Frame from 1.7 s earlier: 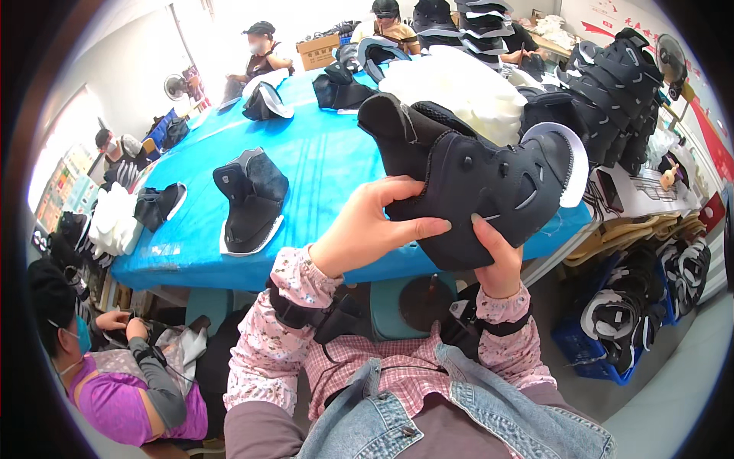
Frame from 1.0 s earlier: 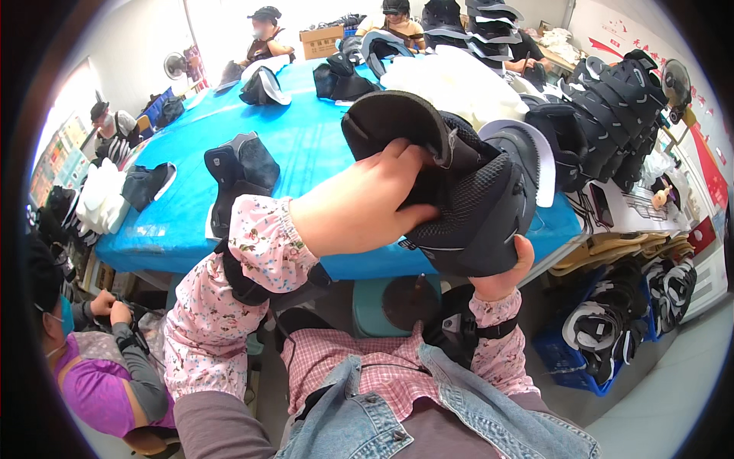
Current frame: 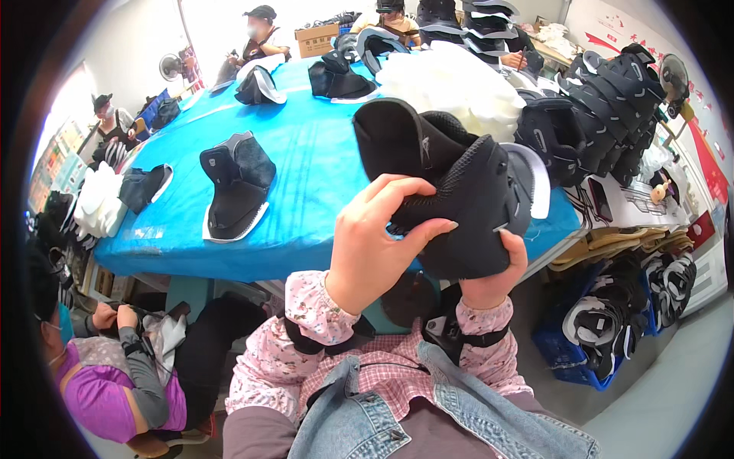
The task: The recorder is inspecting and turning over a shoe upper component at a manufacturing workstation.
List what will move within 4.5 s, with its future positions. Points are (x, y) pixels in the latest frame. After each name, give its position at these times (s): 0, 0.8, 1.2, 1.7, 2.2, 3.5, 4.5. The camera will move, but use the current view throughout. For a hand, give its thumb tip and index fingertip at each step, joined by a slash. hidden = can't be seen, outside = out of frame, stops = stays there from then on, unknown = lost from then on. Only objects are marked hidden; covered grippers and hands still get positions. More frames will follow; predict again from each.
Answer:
black shoe upper with inner lining: (461, 193) (453, 185) (424, 186) (383, 165) (334, 175) (353, 198) (351, 209)
left hand: (441, 225)/(427, 188) (434, 230)/(418, 192) (418, 211)/(406, 202) (366, 220)/(361, 208) (328, 227)/(326, 209) (353, 203)/(354, 191) (345, 217)/(340, 196)
right hand: (507, 230)/(490, 217) (464, 222)/(460, 198) (455, 210)/(434, 194) (384, 218)/(384, 192) (349, 219)/(341, 200) (360, 261)/(351, 249) (366, 276)/(356, 264)

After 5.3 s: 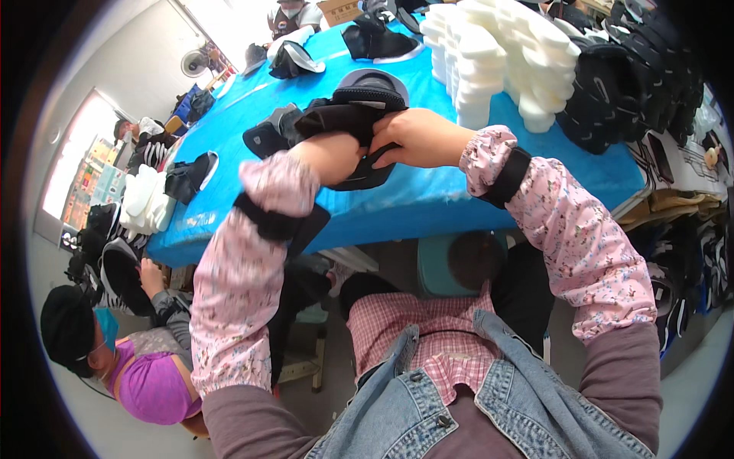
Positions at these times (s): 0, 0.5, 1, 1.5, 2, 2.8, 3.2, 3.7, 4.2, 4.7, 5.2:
black shoe upper with inner lining: (358, 124) (372, 133) (376, 139) (347, 170) (398, 149) (453, 125) (411, 116) (425, 115) (429, 97) (431, 89) (415, 93)
left hand: (359, 152)/(358, 157) (361, 139)/(353, 120) (371, 141)/(346, 148) (327, 184)/(331, 189) (308, 168)/(338, 140) (339, 128)/(376, 113) (317, 121)/(354, 108) (316, 112)/(356, 99) (334, 99)/(364, 85) (321, 100)/(352, 91) (302, 112)/(341, 96)
right hand: (384, 161)/(378, 148) (365, 95)/(377, 99) (332, 93)/(358, 95) (416, 96)/(417, 84) (504, 159)/(492, 146) (510, 142)/(521, 128) (449, 157)/(437, 125) (554, 92)/(570, 88) (455, 159)/(445, 148) (470, 128)/(449, 130) (439, 142)/(441, 151)

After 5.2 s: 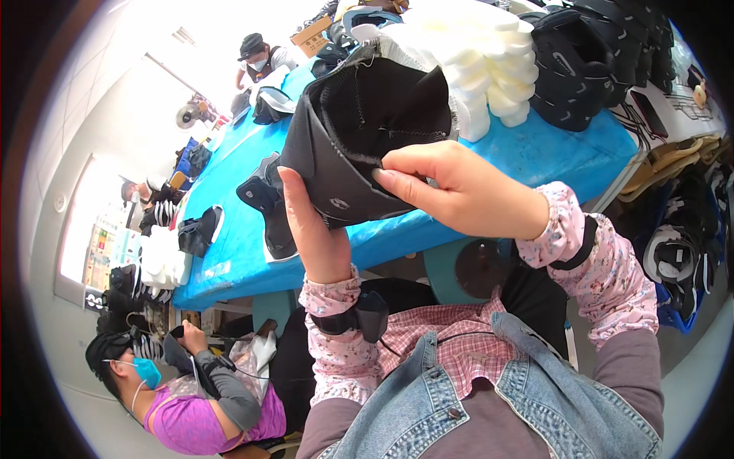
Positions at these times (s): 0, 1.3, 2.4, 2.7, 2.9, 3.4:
black shoe upper with inner lining: (365, 135) (371, 159) (387, 138) (375, 132) (364, 128) (429, 240)
left hand: (274, 175)/(308, 149) (273, 188)/(302, 156) (281, 172)/(316, 155) (277, 183)/(308, 166) (273, 190)/(302, 168) (364, 186)/(382, 191)
right hand: (387, 181)/(398, 185) (390, 199)/(389, 211) (390, 236)/(387, 210) (386, 228)/(379, 206) (381, 223)/(376, 202) (467, 229)/(424, 202)

